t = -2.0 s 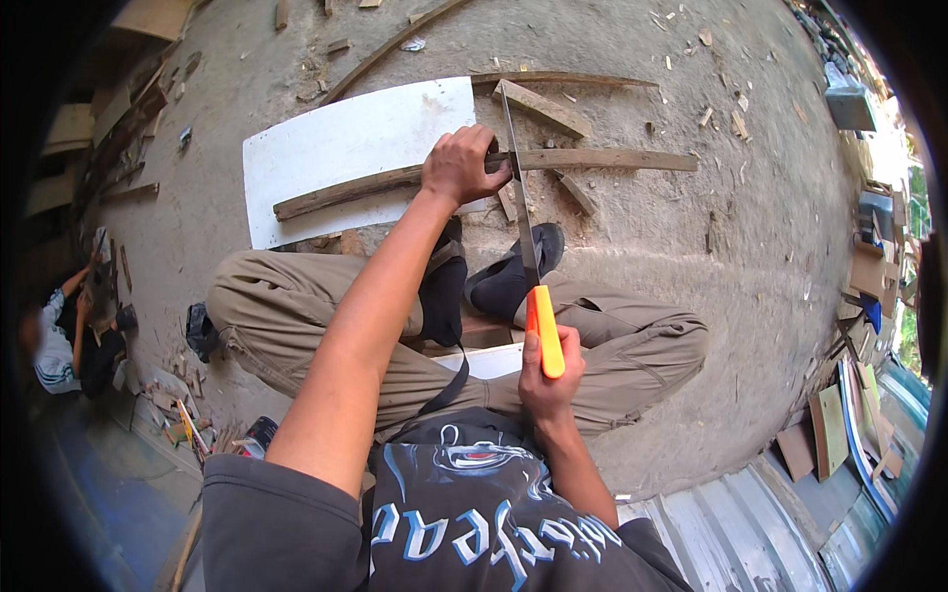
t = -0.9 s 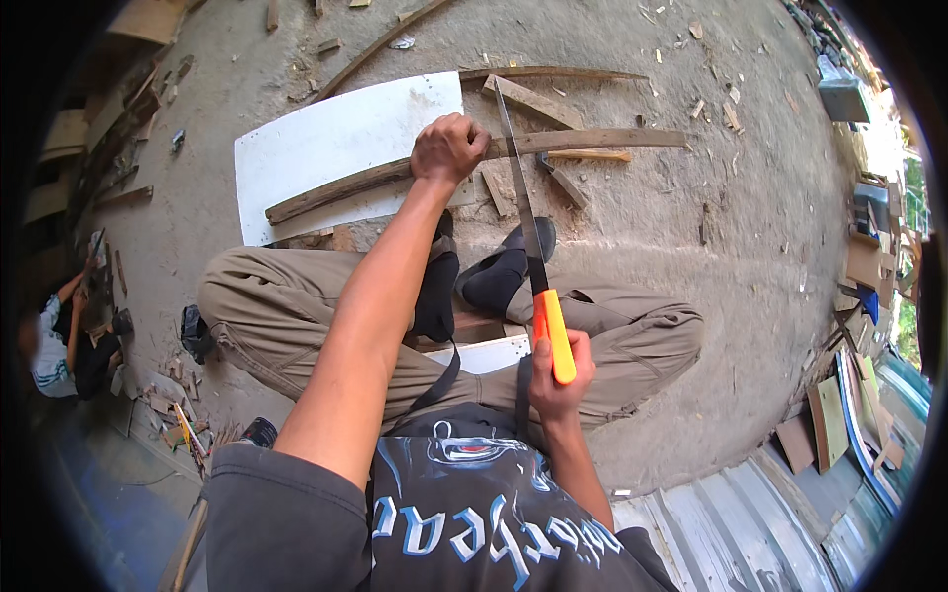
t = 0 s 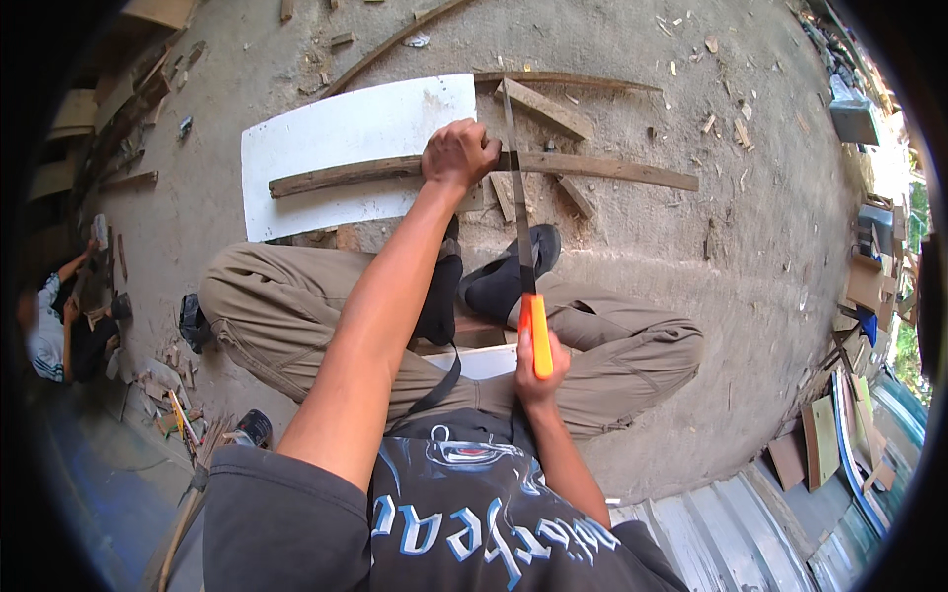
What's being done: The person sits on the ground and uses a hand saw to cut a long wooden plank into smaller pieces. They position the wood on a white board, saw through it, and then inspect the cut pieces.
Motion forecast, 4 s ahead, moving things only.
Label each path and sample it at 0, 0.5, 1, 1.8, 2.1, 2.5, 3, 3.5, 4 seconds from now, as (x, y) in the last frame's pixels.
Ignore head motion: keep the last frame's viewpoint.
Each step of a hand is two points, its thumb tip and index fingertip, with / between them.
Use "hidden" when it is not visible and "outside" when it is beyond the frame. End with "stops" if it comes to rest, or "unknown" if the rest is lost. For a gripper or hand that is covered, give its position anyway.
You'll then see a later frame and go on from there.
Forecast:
hand saw with orange-yellow handle: (526, 258) (522, 250) (525, 246) (522, 229) (518, 247) (524, 250) (523, 209) (523, 188) (524, 172)
right hand: (521, 331)/(525, 342) (516, 325)/(521, 342) (522, 319)/(522, 330) (518, 302)/(516, 318) (508, 323)/(512, 336) (519, 325)/(520, 338) (519, 284)/(520, 302) (515, 259)/(516, 280) (513, 246)/(516, 265)

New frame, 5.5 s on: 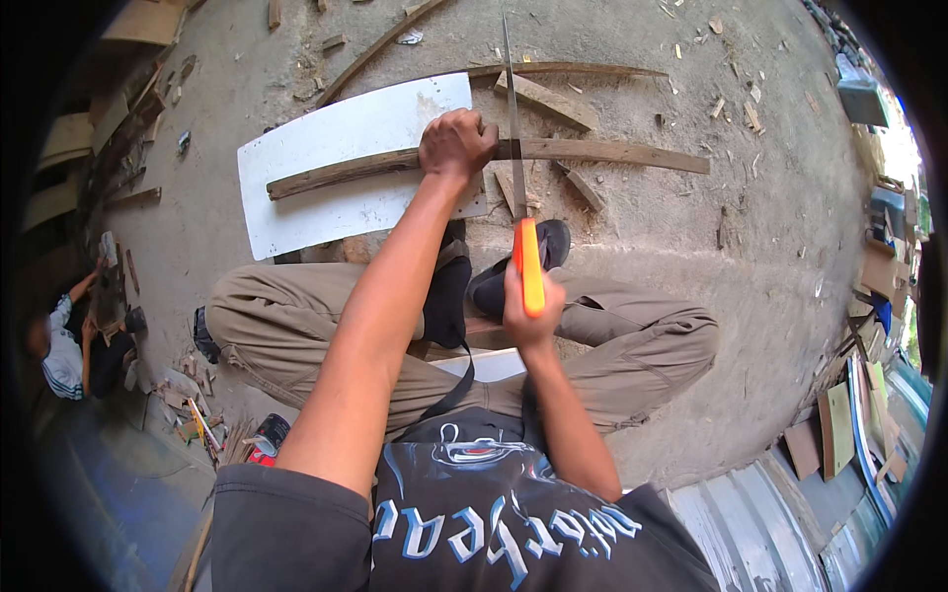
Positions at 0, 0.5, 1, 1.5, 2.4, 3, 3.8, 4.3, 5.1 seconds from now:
hand saw with orange-yellow handle: (520, 186) (517, 178) (523, 222) (534, 268) (526, 270) (532, 258) (548, 288) (541, 277) (536, 262)
long wooden plank: (489, 149) (488, 153) (490, 148) (488, 140) (482, 192) (481, 187) (482, 189) (488, 179) (485, 180)
left hand: (488, 123)/(474, 132) (485, 130)/(473, 140) (483, 124)/(471, 132) (481, 114)/(467, 123) (492, 166)/(479, 174) (492, 157)/(482, 163) stops
right hand: (508, 269)/(514, 286) (512, 262)/(518, 280) (517, 311)/(524, 325) (530, 349)/(535, 359) (515, 357)/(521, 371) (537, 348)/(538, 370) (560, 389)/(566, 387) (549, 382)/(559, 388) (547, 362)/(554, 367)

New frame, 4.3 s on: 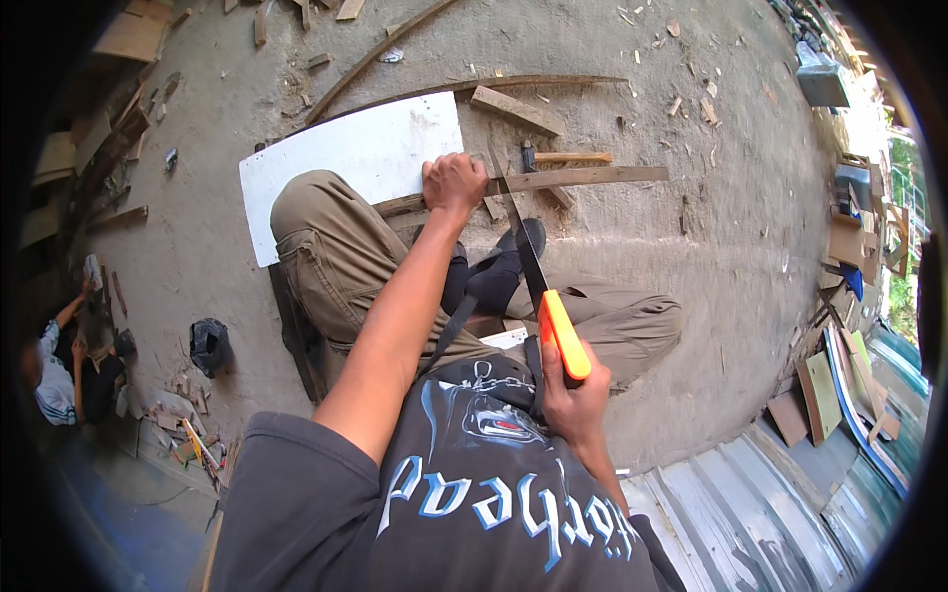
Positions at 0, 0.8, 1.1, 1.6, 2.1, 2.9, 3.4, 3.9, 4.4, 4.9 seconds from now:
hand saw with orange-yellow handle: (529, 263) (524, 251) (528, 242) (522, 238) (542, 251) (527, 259) (535, 255) (532, 260) (533, 273) (517, 224)
left hand: (474, 164)/(467, 172) (475, 166)/(470, 173) (476, 162)/(469, 168) (476, 167)/(469, 172) (475, 171)/(467, 177) (481, 173)/(476, 183) (482, 211)/(472, 189) (476, 210)/(474, 197) stops
right hand: (543, 349)/(551, 355) (540, 332)/(546, 336) (540, 312)/(547, 318) (529, 304)/(539, 314) (549, 325)/(555, 337) (537, 339)/(543, 347) (555, 323)/(556, 326) (542, 332)/(548, 339) (541, 352)/(547, 358) (525, 289)/(532, 296)

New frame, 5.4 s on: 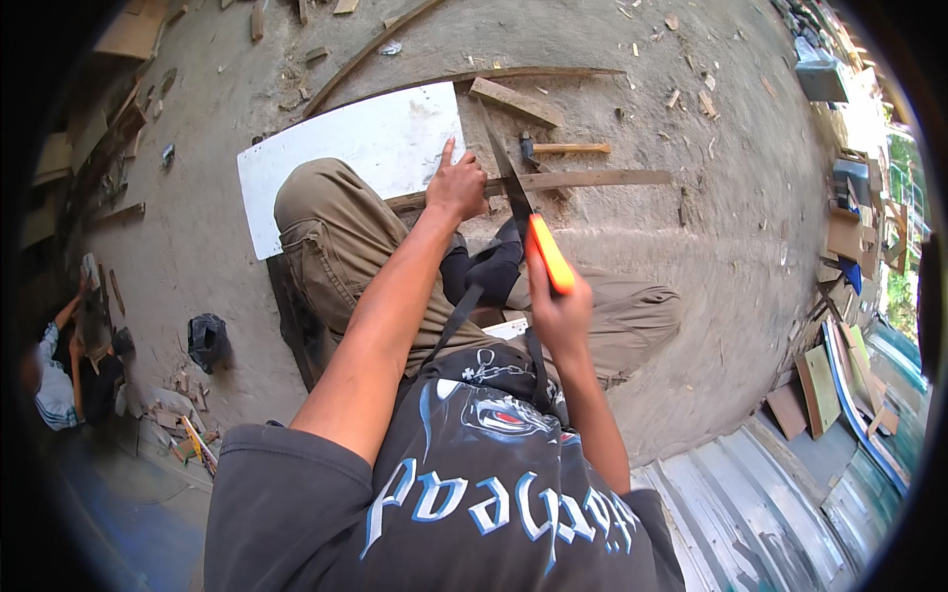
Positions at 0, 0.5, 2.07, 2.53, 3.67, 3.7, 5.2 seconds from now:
hand saw with orange-yellow handle: (521, 201) (522, 207) (511, 166) (522, 210) (514, 182) (516, 189) (518, 180)
right hand: (533, 262)/(535, 271) (528, 267)/(532, 269) (518, 233)/(524, 244) (522, 267)/(527, 275) (506, 228)/(514, 242) (505, 235)/(513, 249) (515, 235)/(522, 248)

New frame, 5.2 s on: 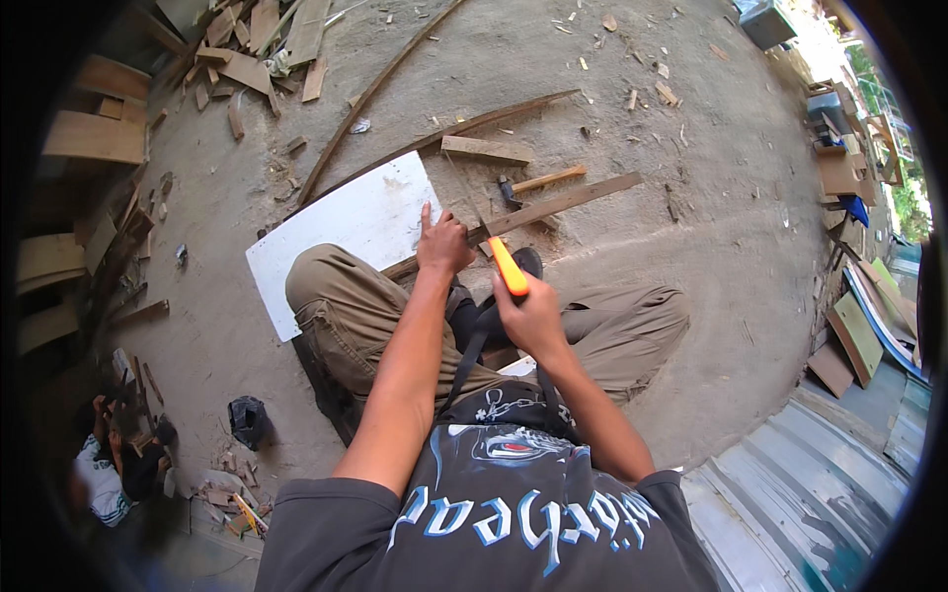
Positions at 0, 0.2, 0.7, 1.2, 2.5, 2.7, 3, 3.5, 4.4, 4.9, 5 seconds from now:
hand saw with orange-yellow handle: (486, 229) (512, 294) (528, 285) (526, 304) (512, 280) (485, 238) (507, 279) (509, 282) (480, 244) (485, 236) (500, 264)
right hand: (495, 280)/(506, 290) (523, 358)/(530, 363) (544, 340)/(550, 351) (532, 362)/(542, 367) (520, 338)/(530, 343) (494, 284)/(505, 292) (518, 335)/(528, 342) (520, 340)/(529, 344) (488, 290)/(498, 300) (493, 278)/(503, 289) (514, 323)/(525, 333)

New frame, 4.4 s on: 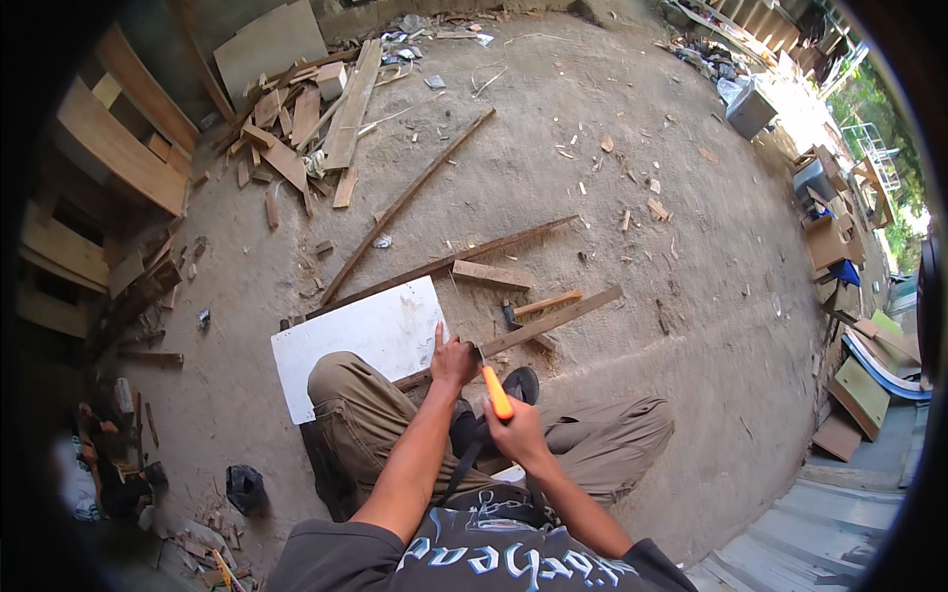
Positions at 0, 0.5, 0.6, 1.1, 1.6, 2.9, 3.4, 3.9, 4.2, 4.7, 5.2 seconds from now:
hand saw with orange-yellow handle: (481, 363) (486, 355) (498, 381) (493, 372) (483, 349) (513, 409) (516, 414) (512, 403) (477, 317) (477, 323) (491, 351)
right hand: (485, 402)/(494, 411) (491, 392)/(499, 402) (507, 432)/(516, 440) (504, 425)/(514, 435) (490, 393)/(499, 404) (532, 470)/(536, 474) (534, 476)/(539, 480) (532, 466)/(541, 472) (486, 349)/(496, 361) (487, 365)/(497, 376) (508, 393)/(515, 406)

